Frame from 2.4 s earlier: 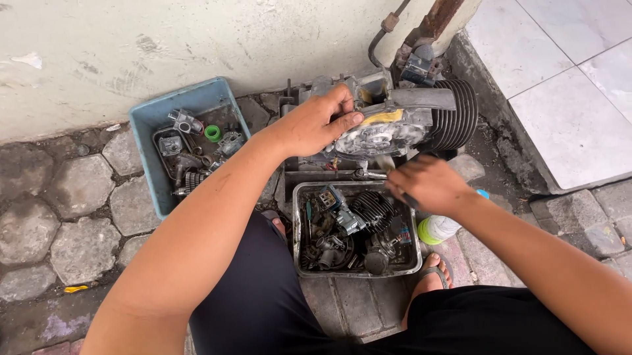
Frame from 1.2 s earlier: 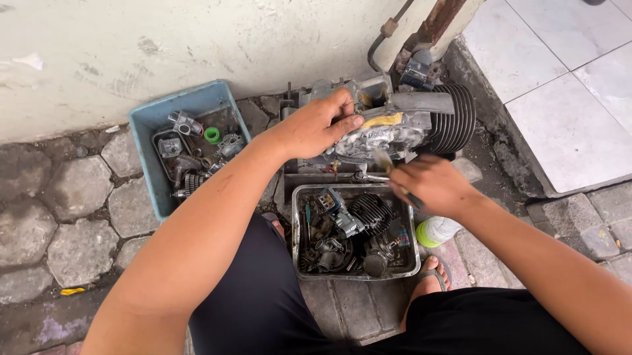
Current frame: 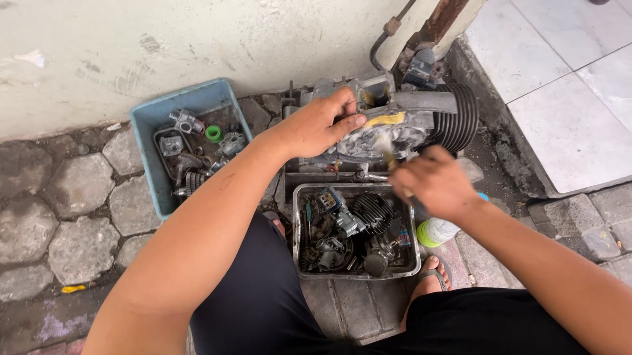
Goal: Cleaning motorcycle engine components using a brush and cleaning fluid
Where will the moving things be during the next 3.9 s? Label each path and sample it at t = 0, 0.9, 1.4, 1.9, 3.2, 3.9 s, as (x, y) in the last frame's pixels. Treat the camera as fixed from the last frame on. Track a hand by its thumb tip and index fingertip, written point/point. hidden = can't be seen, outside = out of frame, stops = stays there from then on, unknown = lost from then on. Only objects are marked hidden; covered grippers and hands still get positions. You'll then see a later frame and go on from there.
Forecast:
small wooden paintbrush with black handle tip: (394, 166) (396, 184) (392, 182) (369, 168) (377, 163) (382, 173)
right hand: (396, 183)/(401, 183) (389, 185)/(393, 183) (384, 185)/(393, 184) (362, 163)/(367, 162) (378, 180)/(378, 172) (378, 192)/(379, 180)

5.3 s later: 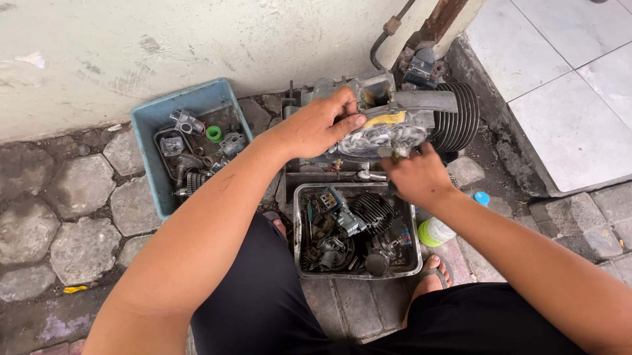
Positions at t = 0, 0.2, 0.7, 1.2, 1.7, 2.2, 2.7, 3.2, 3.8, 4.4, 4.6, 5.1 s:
small wooden paintbrush with black handle tip: (392, 170) (404, 165) (414, 167) (379, 166) (371, 168) (382, 169) (400, 161) (393, 165) (395, 162) (360, 165) (376, 157) (376, 154)
right hand: (397, 184)/(392, 170) (390, 171)/(401, 168) (409, 168)/(417, 165) (371, 169)/(376, 163) (369, 178)/(373, 170) (370, 169)/(372, 166) (390, 158)/(391, 159) (390, 167)/(395, 166) (387, 165)/(395, 166) (361, 172)/(361, 163) (369, 160)/(374, 156) (364, 155)/(367, 154)

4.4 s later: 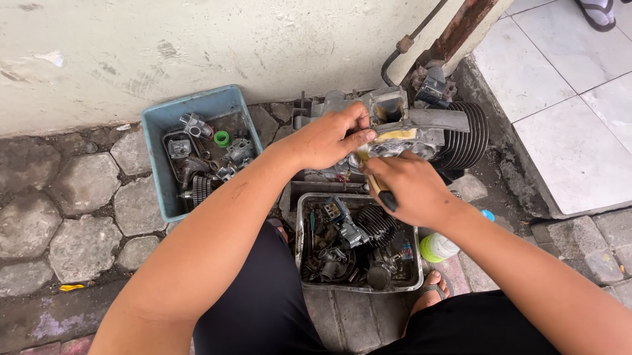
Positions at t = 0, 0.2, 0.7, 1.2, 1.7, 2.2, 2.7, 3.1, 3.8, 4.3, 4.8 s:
small wooden paintbrush with black handle tip: (372, 178) (389, 171) (389, 169) (394, 170) (397, 175) (401, 172) (399, 177) (373, 182) (406, 176) (393, 183) (418, 179)
right hand: (373, 185)/(373, 176) (381, 174)/(386, 170) (377, 169)/(380, 168) (381, 168)/(387, 168) (384, 168)/(387, 172) (389, 167)/(388, 164) (389, 179)/(399, 183) (372, 190)/(376, 191) (404, 187)/(405, 180) (393, 192)/(393, 187) (415, 183)/(417, 183)

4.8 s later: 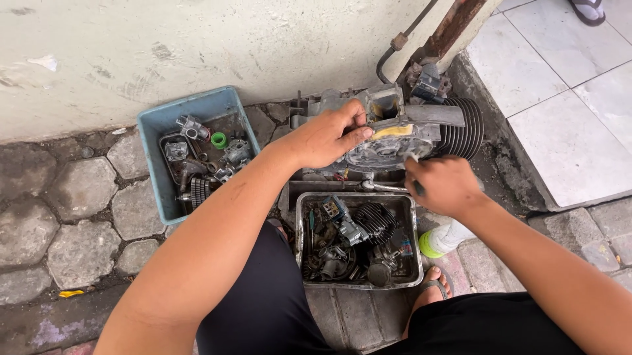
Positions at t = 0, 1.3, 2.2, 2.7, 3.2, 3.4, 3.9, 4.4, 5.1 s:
small wooden paintbrush with black handle tip: (415, 175) (395, 193) (351, 183) (354, 183) (350, 186) (349, 185) (348, 185) (369, 170) (372, 164)
left hand: (367, 129)/(361, 128) (348, 138)/(345, 128) (325, 132)/(327, 123) (301, 174)/(287, 172) (308, 173)/(295, 171) stops
right hand: (412, 179)/(414, 179) (397, 216)/(387, 194) (355, 192)/(356, 193) (360, 197)/(358, 191) (350, 196)/(355, 193) (348, 196)/(352, 192) (348, 193)/(352, 194) (366, 173)/(374, 178) (363, 162)/(368, 170)

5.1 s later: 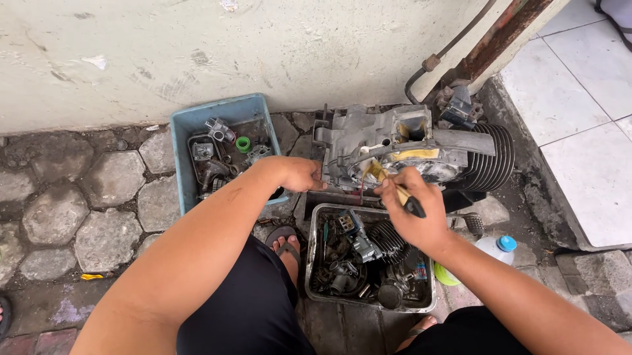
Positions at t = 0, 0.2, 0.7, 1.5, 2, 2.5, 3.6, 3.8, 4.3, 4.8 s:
small wooden paintbrush with black handle tip: (395, 186) (389, 193) (420, 191) (432, 184) (467, 186) (498, 190) (465, 193) (483, 191) (483, 195) (487, 197)
right hand: (386, 183)/(390, 192) (376, 190)/(384, 195) (411, 186)/(416, 189) (420, 186)/(425, 191) (468, 177)/(463, 192) (482, 183)/(486, 183) (459, 190)/(458, 191) (469, 180)/(473, 181) (478, 194)/(479, 197) (478, 188)/(477, 189)

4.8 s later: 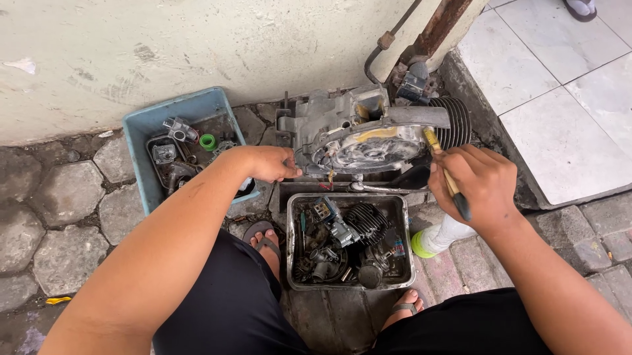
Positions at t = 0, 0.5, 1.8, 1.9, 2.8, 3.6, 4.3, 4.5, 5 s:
small wooden paintbrush with black handle tip: (445, 172) (461, 159) (377, 188) (355, 191) (374, 190) (397, 185) (381, 183) (373, 190) (389, 187)
right hand: (437, 163)/(436, 164) (446, 150)/(446, 151) (375, 196)/(376, 188) (356, 206)/(358, 198) (376, 204)/(375, 194) (395, 189)/(398, 193) (378, 192)/(387, 192) (371, 196)/(378, 197) (382, 190)/(391, 189)

